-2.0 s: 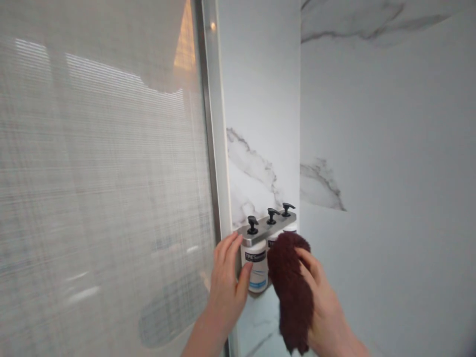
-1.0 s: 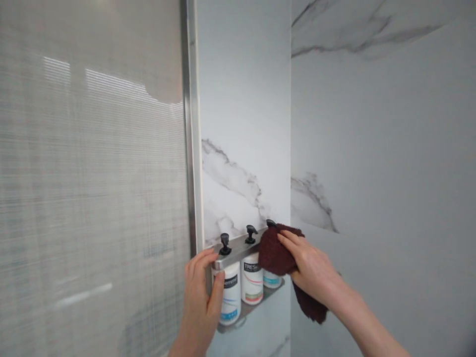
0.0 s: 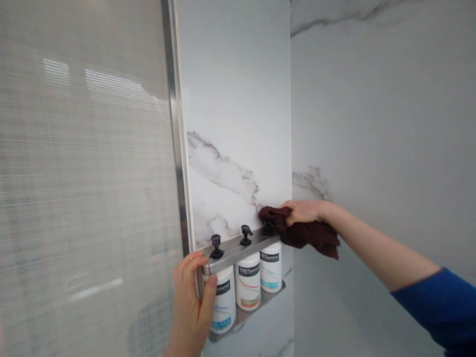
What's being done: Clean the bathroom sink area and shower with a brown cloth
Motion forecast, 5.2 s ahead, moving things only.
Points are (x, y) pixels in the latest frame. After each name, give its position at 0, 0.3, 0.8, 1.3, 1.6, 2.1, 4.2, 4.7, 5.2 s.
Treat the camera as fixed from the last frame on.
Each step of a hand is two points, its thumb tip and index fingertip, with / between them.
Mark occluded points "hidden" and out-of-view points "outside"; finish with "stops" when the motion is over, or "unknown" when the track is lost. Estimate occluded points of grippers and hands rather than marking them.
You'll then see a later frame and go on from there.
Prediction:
brown cloth: (299, 230) (286, 220) (273, 214) (270, 237) (272, 227) (244, 230) (187, 333) (224, 338) (254, 342)
left hand: (208, 277)/(205, 262) (209, 277)/(207, 262) (209, 281)/(206, 263) (208, 282)/(206, 263) (209, 282)/(206, 263) (208, 283)/(206, 263) (178, 339)/(184, 320) (194, 326)/(189, 295) (224, 313)/(199, 280)
right hand: (291, 225)/(279, 227) (277, 210)/(262, 213) (261, 225)/(267, 227) (263, 231)/(257, 238) (259, 232)/(265, 234) (234, 234)/(238, 233) (188, 345)/(178, 337) unknown

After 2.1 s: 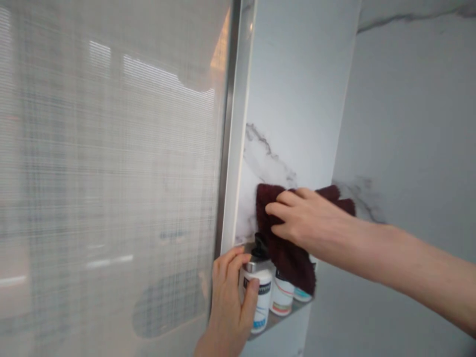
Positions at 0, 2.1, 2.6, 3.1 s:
brown cloth: (294, 233) (237, 328) (267, 341) (291, 351)
left hand: (250, 280)/(249, 259) (208, 328)/(211, 310) (228, 320)/(222, 288) (255, 313)/(234, 274)
right hand: (282, 235)/(285, 235) (241, 341)/(226, 330) unknown

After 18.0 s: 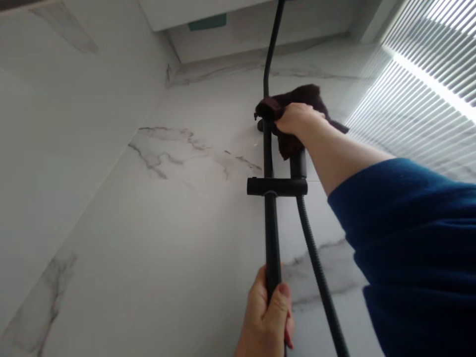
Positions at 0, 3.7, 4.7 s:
left hand: (286, 279)/(281, 269) (292, 281)/(290, 269) (292, 280)/(300, 287)

